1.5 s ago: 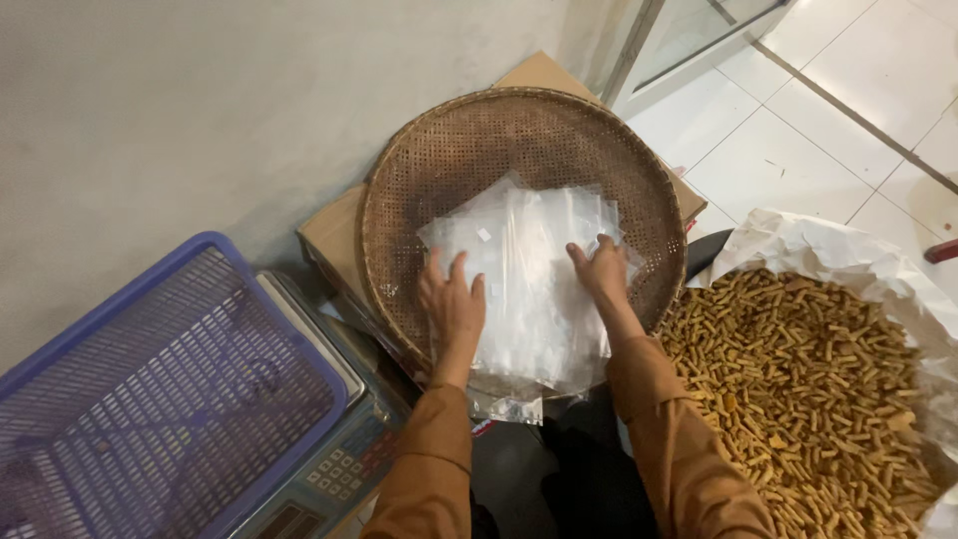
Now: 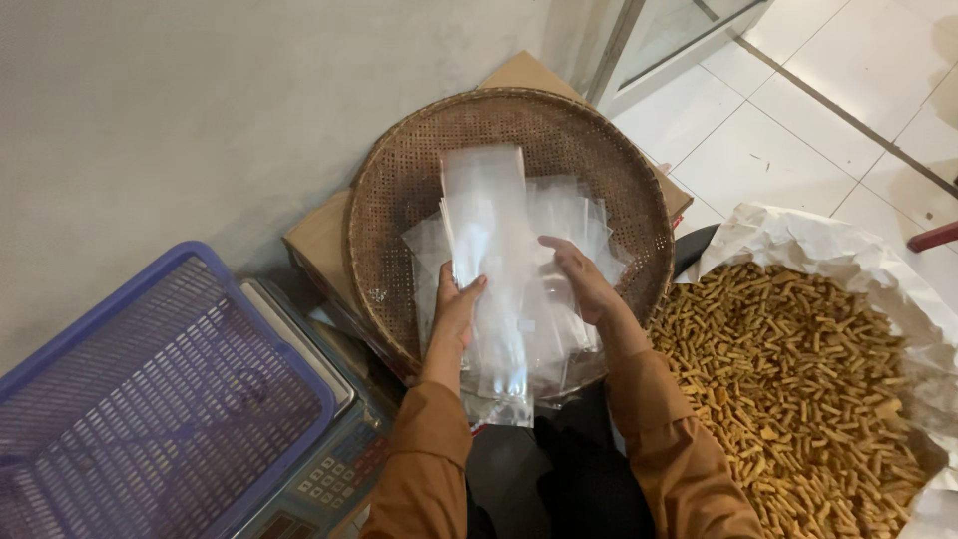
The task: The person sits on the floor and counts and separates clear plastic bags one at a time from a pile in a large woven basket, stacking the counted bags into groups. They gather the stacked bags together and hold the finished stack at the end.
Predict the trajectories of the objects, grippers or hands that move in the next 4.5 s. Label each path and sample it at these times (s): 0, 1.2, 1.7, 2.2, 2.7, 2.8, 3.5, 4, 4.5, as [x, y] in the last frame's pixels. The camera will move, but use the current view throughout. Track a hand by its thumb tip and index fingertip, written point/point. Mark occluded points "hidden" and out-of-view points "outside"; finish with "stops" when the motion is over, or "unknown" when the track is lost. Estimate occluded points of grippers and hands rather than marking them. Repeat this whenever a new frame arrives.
stack of clear plastic bags: [488, 247] [517, 231] [503, 255] [506, 278] [507, 287] [506, 282] [452, 249] [456, 274] [481, 287]
left hand: [486, 279]/[465, 258] [507, 287]/[503, 268] [486, 280]/[475, 259] [492, 296]/[480, 262] [510, 307]/[487, 260] [506, 302]/[481, 249] [446, 264]/[453, 256] [443, 275]/[442, 272] [470, 284]/[456, 284]
right hand: [555, 252]/[539, 243] [534, 263]/[536, 242] [509, 291]/[521, 260] [506, 307]/[510, 283] [502, 319]/[510, 277] [504, 310]/[507, 279] [506, 242]/[510, 204] [532, 290]/[580, 244] [518, 288]/[521, 273]

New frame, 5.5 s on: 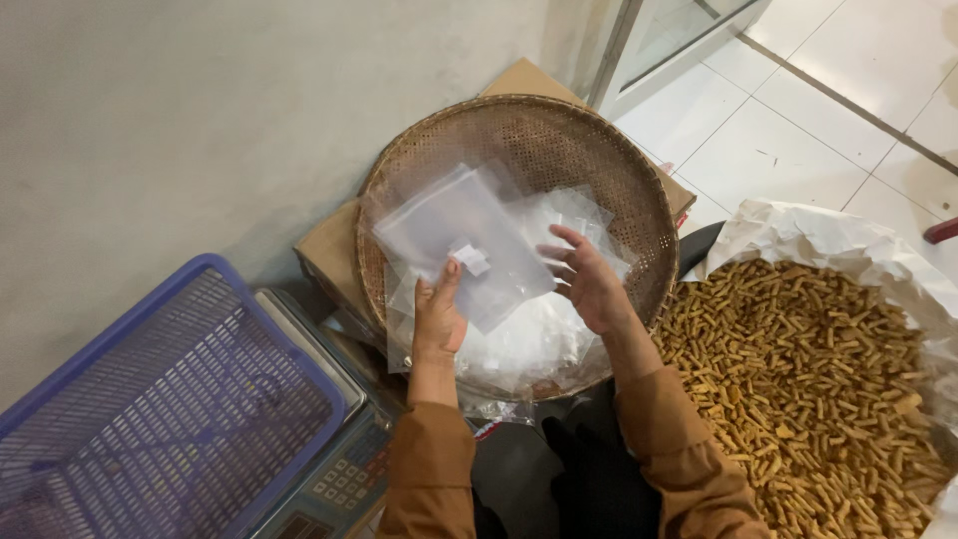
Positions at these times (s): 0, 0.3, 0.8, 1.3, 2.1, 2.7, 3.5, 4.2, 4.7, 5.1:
stack of clear plastic bags: [464, 247] [503, 240] [493, 262] [436, 272] [490, 298] [452, 277] [470, 280] [456, 282] [481, 272] [469, 264]
left hand: [456, 264]/[453, 249] [503, 273]/[447, 236] [509, 282]/[474, 238] [420, 267]/[415, 252] [484, 285]/[475, 281] [438, 271]/[438, 262] [448, 279]/[457, 261] [436, 288]/[439, 264] [470, 280]/[447, 251] [447, 267]/[450, 257]
right hand: [581, 246]/[552, 226] [621, 241]/[568, 229] [594, 244]/[577, 242] [576, 239]/[587, 232] [526, 270]/[536, 267] [603, 246]/[610, 238] [648, 232]/[659, 227] [583, 256]/[578, 246] [547, 252]/[543, 230] [542, 266]/[539, 229]

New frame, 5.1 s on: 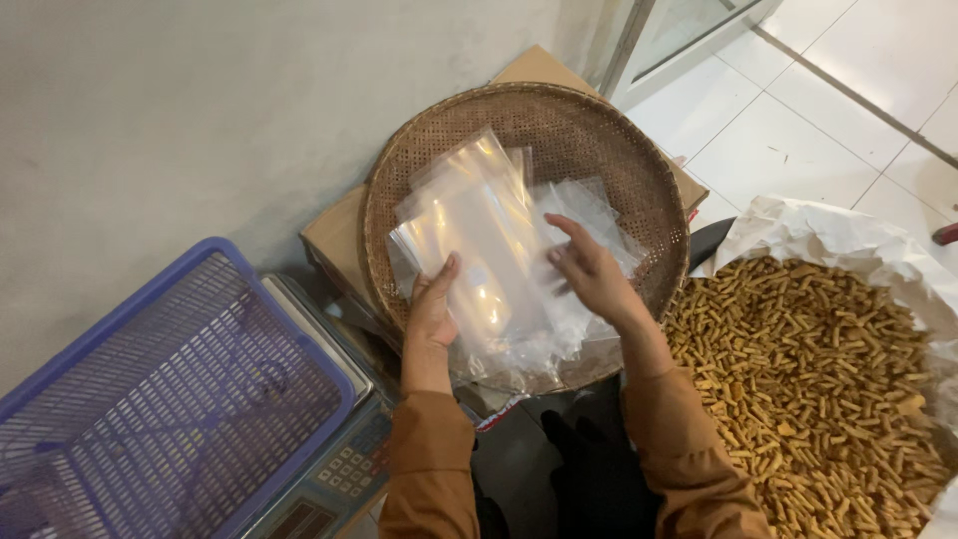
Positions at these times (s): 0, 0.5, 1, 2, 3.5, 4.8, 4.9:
stack of clear plastic bags: [476, 255] [487, 260] [487, 259] [488, 260] [502, 261] [475, 251] [488, 258]
left hand: [454, 257]/[457, 247] [471, 268]/[464, 250] [475, 267]/[465, 251] [473, 265]/[464, 253] [477, 262]/[479, 249] [467, 257]/[455, 243] [476, 260]/[470, 247]
right hand: [551, 258]/[549, 221] [552, 209]/[547, 195] [623, 154]/[613, 146] [548, 214]/[547, 209] [610, 180]/[609, 179] [627, 225]/[628, 221] [634, 213]/[635, 206]

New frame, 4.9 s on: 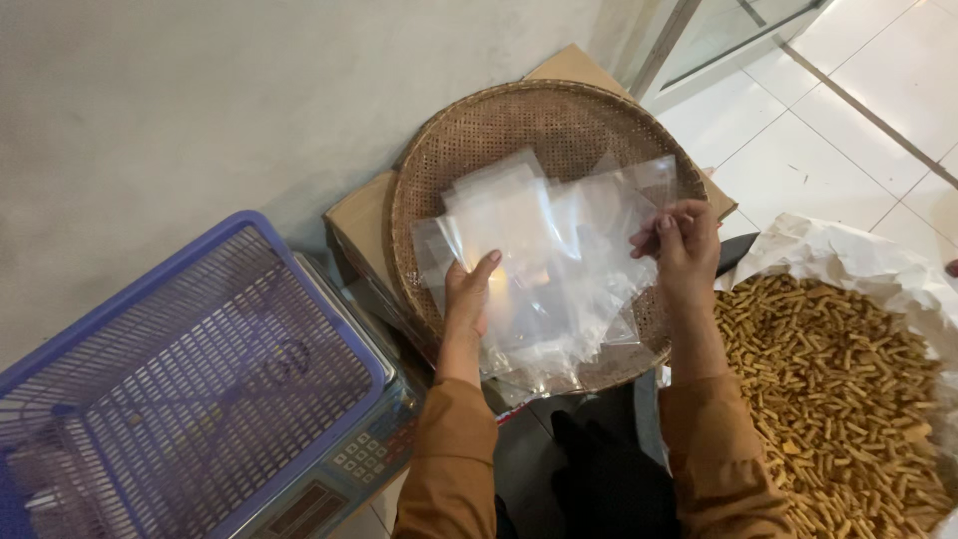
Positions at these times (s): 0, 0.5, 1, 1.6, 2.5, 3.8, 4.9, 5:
stack of clear plastic bags: [509, 255] [524, 266] [513, 263] [486, 245] [536, 278] [532, 279] [536, 194] [521, 202]
left hand: [498, 256]/[491, 242] [512, 266]/[502, 249] [498, 256]/[497, 247] [481, 251]/[465, 234] [515, 287]/[497, 246] [507, 273]/[497, 257] [470, 249]/[455, 241] [425, 246]/[431, 231]
right hand: [664, 219]/[665, 212] [584, 195]/[586, 193] [628, 150]/[634, 142] [570, 254]/[604, 239] [532, 311]/[566, 271] [540, 285]/[553, 269] [537, 231]/[545, 219] [523, 249]/[532, 229]

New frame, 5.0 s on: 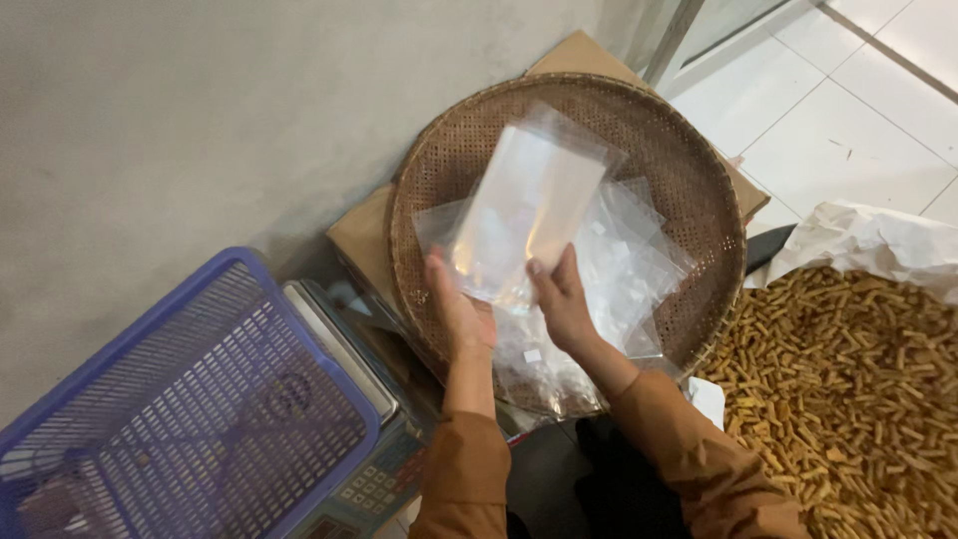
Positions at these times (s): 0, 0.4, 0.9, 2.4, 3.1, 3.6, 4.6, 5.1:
stack of clear plastic bags: [528, 210] [573, 195] [568, 325] [596, 439] [613, 447] [595, 422] [644, 456] [682, 462]
left hand: [429, 262]/[437, 244] [466, 262]/[471, 252] [551, 323]/[556, 305] [586, 439]/[575, 396] [605, 448]/[593, 420] [587, 435]/[571, 395] [634, 451]/[619, 420] [668, 454]/[658, 431]
right hand: [533, 259]/[542, 236] [570, 268]/[591, 231] [626, 372]/[630, 333] outside outside outside [820, 508]/[831, 503] [903, 529]/[919, 527]

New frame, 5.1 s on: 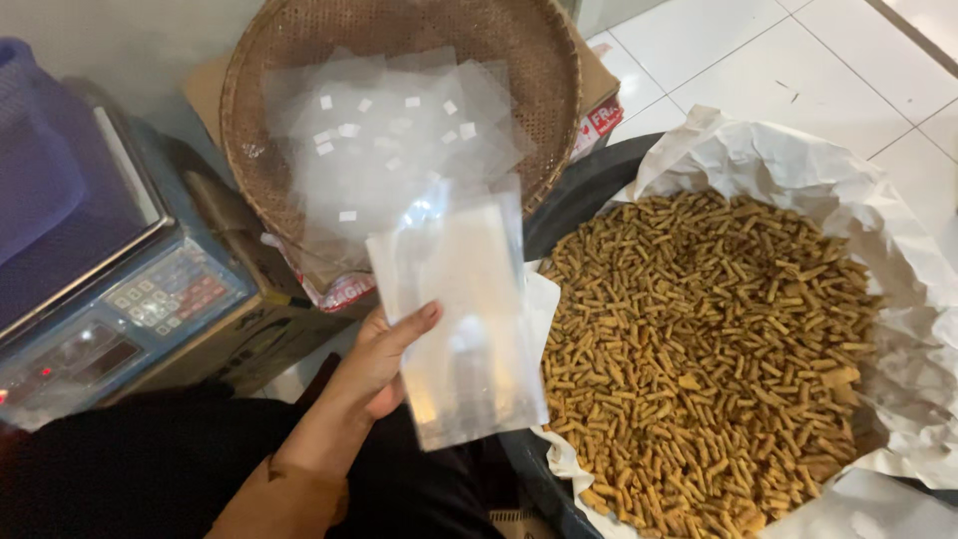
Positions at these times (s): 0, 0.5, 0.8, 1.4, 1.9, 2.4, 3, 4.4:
stack of clear plastic bags: [457, 322] [451, 313] [418, 291] [295, 270] [375, 246] [400, 288] [414, 298] [506, 516]
crinkled clear plastic wrapper: hidden hidden [795, 395] [454, 208] [401, 250] [224, 266] stops
left hand: [434, 308]/[446, 295] [427, 302]/[439, 287] [389, 287]/[398, 262] [259, 263]/[287, 243] [344, 234]/[364, 224] [389, 305]/[398, 288] [391, 343]/[401, 309] outside/[500, 500]
right hand: [756, 465]/[773, 464] outside [864, 412]/[891, 397] [554, 230]/[571, 233] [509, 263]/[530, 262] [413, 327]/[450, 282] [431, 332]/[464, 302] outside/[574, 486]

